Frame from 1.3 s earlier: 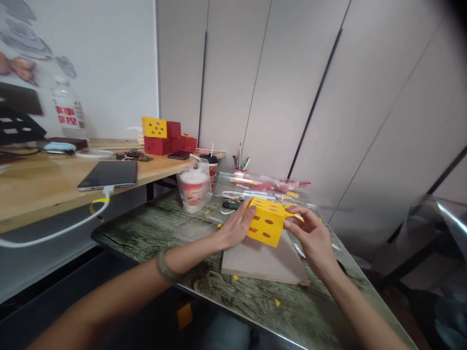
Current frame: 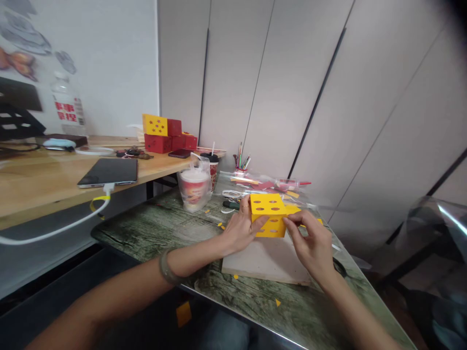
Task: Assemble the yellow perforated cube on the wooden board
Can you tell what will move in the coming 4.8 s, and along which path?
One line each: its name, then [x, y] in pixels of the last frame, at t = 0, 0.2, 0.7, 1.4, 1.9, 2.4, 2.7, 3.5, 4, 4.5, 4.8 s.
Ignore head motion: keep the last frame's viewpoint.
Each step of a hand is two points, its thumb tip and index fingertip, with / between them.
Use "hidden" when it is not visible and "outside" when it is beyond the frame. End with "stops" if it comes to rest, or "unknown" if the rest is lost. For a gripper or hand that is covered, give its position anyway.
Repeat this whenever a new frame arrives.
yellow perforated paper cube: [268, 215] [271, 219] [275, 222] [276, 224] [279, 223] [278, 232] [279, 219] [260, 224] [258, 225] [263, 229] [266, 212]
left hand: [267, 215]/[255, 196] [268, 215]/[259, 198] [270, 221]/[260, 198] [280, 241]/[263, 199] [275, 235]/[270, 200] [271, 237]/[273, 207] [273, 232]/[265, 192] [251, 199]/[257, 197] [260, 216]/[261, 214] [258, 237]/[266, 211] [263, 230]/[266, 199]
right hand: [287, 222]/[287, 226] [288, 220]/[292, 210] [284, 226]/[283, 218] [286, 227]/[285, 227] [298, 215]/[297, 218] [287, 222]/[285, 222] [298, 219]/[292, 199] [300, 215]/[291, 203] [273, 231]/[268, 225] [271, 234]/[277, 208] [282, 228]/[285, 220]

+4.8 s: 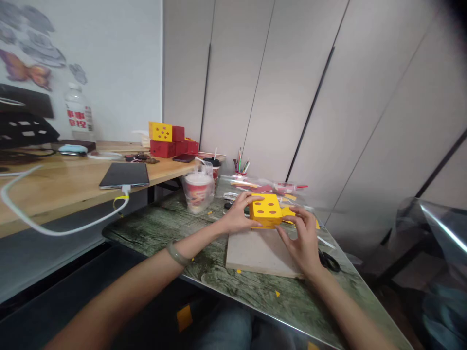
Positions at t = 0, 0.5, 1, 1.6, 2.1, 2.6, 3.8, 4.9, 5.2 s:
yellow perforated paper cube: [266, 212] [269, 214] [268, 220] [267, 230] [268, 229] [264, 226] stops
left hand: [263, 228]/[265, 199] [266, 233]/[268, 202] [264, 232]/[265, 206] [260, 232]/[267, 220] [262, 233]/[267, 222] [263, 240]/[264, 215] [262, 230]/[260, 219] [258, 231]/[263, 221] [258, 233]/[264, 222]
right hand: [279, 225]/[282, 218] [283, 226]/[283, 223] [283, 226]/[283, 220] [277, 229]/[276, 229] [276, 228]/[274, 228] [276, 228]/[280, 218] [279, 231]/[278, 229] [274, 234]/[279, 233] [275, 238]/[280, 237]

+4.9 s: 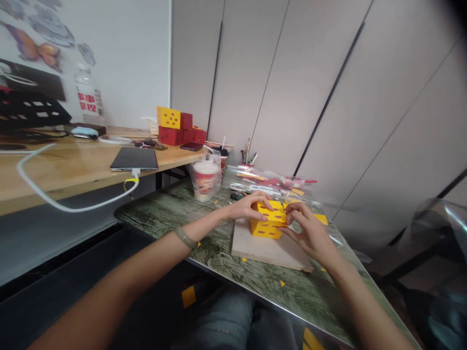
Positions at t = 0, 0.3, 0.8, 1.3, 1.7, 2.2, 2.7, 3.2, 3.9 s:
white tape roll: [238, 186] [238, 186] [238, 186] [238, 186] [238, 186] [238, 186] [250, 174] [263, 162] [319, 187]
left hand: [267, 222]/[272, 212] [267, 224]/[273, 214] [265, 223]/[273, 213] [263, 215]/[274, 212] [264, 215]/[273, 205] [242, 162]/[245, 160] [253, 176]/[252, 176] [258, 162]/[256, 170] [325, 191]/[314, 197]
right hand: [283, 226]/[288, 225] [284, 230]/[289, 229] [298, 233]/[295, 226] [287, 224]/[286, 224] [288, 222]/[287, 225] [293, 222]/[293, 219] [306, 212]/[304, 215] [311, 210]/[307, 213] [344, 194]/[325, 204]

